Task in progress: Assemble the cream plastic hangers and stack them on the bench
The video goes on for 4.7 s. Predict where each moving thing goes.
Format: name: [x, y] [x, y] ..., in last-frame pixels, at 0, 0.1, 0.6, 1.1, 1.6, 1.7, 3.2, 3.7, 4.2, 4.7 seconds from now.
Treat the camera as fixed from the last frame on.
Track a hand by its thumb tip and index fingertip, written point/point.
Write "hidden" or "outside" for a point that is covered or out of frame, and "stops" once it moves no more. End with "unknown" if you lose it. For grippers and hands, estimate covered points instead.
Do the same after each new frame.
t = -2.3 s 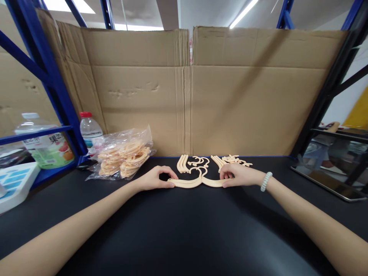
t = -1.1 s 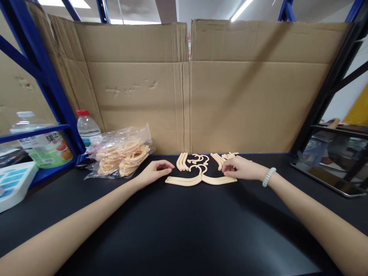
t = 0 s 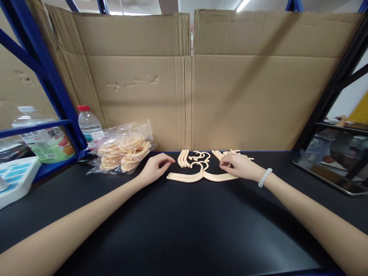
cream plastic hanger arm: [179, 159] [179, 159] [179, 159] [175, 159] [168, 153] [172, 149] [182, 169] [183, 169] [185, 173] [185, 173]
cream plastic hanger hook: [205, 154] [205, 154] [205, 154] [210, 156] [218, 144] [227, 145] [210, 156] [215, 159] [210, 160] [211, 160]
left hand: [171, 163]/[175, 164] [171, 163]/[176, 164] [174, 165]/[181, 160] [175, 166]/[179, 167] [170, 159]/[174, 159] [174, 157]/[178, 157] [191, 172]/[186, 168] [192, 174]/[187, 170] [195, 175]/[190, 174] [196, 176]/[191, 174]
right hand: [224, 167]/[222, 169] [221, 165]/[216, 164] [219, 165]/[205, 160] [213, 163]/[211, 167] [226, 144]/[223, 144] [230, 143]/[229, 143] [205, 173]/[206, 158] [204, 173]/[205, 171] [204, 169]/[206, 174] [203, 171]/[207, 174]

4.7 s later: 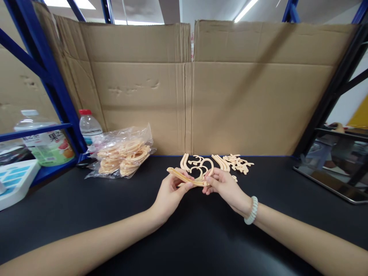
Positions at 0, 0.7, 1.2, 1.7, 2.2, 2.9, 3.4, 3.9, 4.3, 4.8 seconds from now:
cream plastic hanger hook: [210, 166] [207, 168] [201, 168] stops
cream plastic hanger arm: [219, 161] [219, 161] [219, 161] [217, 160] [218, 161] [217, 154] [210, 159] [210, 173] [213, 164] [211, 165]
left hand: [195, 182]/[190, 179] [197, 181]/[192, 174] [199, 185]/[195, 183] [200, 185]/[198, 183] [201, 188]/[198, 185] [201, 187]/[197, 185] [201, 188]/[198, 185] stops
right hand: [202, 176]/[207, 179] [199, 182]/[204, 184] [218, 160]/[217, 161] [220, 170]/[217, 172] [222, 169]/[217, 170] [224, 155]/[221, 154] [221, 155]/[218, 155] [209, 169]/[208, 169] [209, 174]/[211, 154] [203, 179]/[204, 175]

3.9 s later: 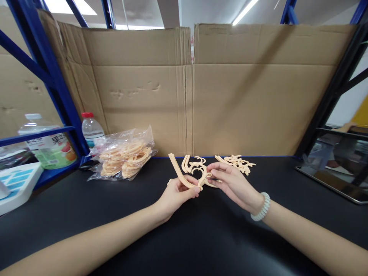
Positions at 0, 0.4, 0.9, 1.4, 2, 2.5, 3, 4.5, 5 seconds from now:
cream plastic hanger hook: [203, 169] [203, 170] [202, 171] [201, 171] [200, 175] [198, 176] [197, 177] [196, 175] [198, 171]
cream plastic hanger arm: [212, 174] [215, 166] [213, 166] [217, 169] [216, 171] [214, 175] [215, 174] [213, 177] [213, 170]
right hand: [211, 170]/[209, 170] [210, 176]/[212, 156] [205, 180]/[206, 176] [204, 186]/[203, 180] [202, 190]/[202, 183] [200, 193]/[199, 187] [200, 192]/[198, 187] [197, 192]/[195, 186] [196, 185]/[200, 179]

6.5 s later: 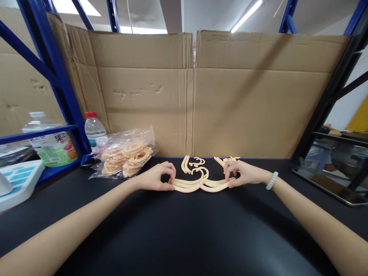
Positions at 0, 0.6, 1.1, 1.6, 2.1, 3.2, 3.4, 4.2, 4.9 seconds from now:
cream plastic hanger arm: [185, 189] [194, 187] [198, 185] [198, 185] [187, 186] stops
cream plastic hanger arm: [183, 164] [183, 164] [183, 164] [183, 164] [183, 164] [177, 160] [176, 161] [189, 165] [183, 177]
cream plastic hanger hook: [198, 159] [198, 159] [198, 159] [198, 159] [198, 159] [200, 156] [206, 147] [210, 181] [213, 170]
left hand: [175, 188]/[172, 186] [193, 198]/[195, 198] [192, 196]/[196, 198] [193, 195]/[196, 197] [174, 167]/[180, 164] [174, 171]/[184, 168] [175, 171]/[181, 171] [194, 171]/[191, 171] [195, 180]/[189, 177]
right hand: [229, 187]/[228, 184] [214, 200]/[216, 194] [219, 192]/[221, 188] [209, 184]/[216, 187] [215, 172]/[219, 177] [204, 156]/[205, 158] [210, 148]/[209, 148] [209, 173]/[212, 176] [208, 186]/[213, 175]

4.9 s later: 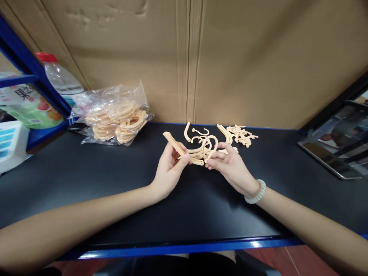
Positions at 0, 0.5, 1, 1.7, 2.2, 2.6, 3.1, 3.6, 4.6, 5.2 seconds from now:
cream plastic hanger hook: [214, 143] [223, 146] [214, 145] [219, 146] [215, 145] [205, 142] [206, 142] [205, 141] [200, 153] [201, 149]
cream plastic hanger arm: [224, 133] [224, 133] [224, 133] [224, 133] [224, 133] [224, 133] [226, 129] [213, 131] [216, 145] [217, 150]
left hand: [193, 155]/[187, 150] [194, 156]/[188, 154] [196, 158]/[189, 157] [200, 159]/[193, 157] [206, 166]/[198, 160] [203, 161]/[198, 157] [202, 160]/[199, 157] [202, 160]/[197, 156] [204, 169]/[200, 165] [205, 168]/[200, 164]
right hand: [208, 161]/[214, 148] [208, 160]/[208, 159] [207, 159]/[206, 161] [206, 158]/[208, 161] [204, 158]/[203, 156] [228, 137]/[225, 139] [227, 137]/[224, 141] [231, 134]/[225, 133] [206, 160]/[203, 157] [203, 165]/[204, 164]

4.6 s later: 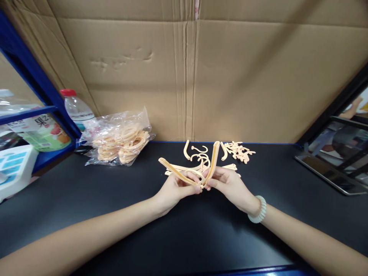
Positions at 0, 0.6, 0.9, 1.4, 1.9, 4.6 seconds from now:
cream plastic hanger arm: [180, 176] [181, 171] [180, 169] [172, 159] [182, 177] [186, 188]
cream plastic hanger hook: [198, 175] [198, 171] [202, 162] [199, 145] [203, 162] [206, 171]
cream plastic hanger arm: [213, 166] [214, 171] [212, 166] [219, 167] [220, 185] [225, 192]
left hand: [203, 189]/[200, 186] [204, 189]/[199, 185] [202, 184]/[200, 180] [186, 165]/[182, 163] [172, 173]/[171, 171] [185, 170]/[188, 168]
right hand: [205, 181]/[202, 177] [202, 186]/[203, 184] [201, 182]/[203, 181] [222, 167]/[224, 165] [234, 182]/[232, 182] unknown

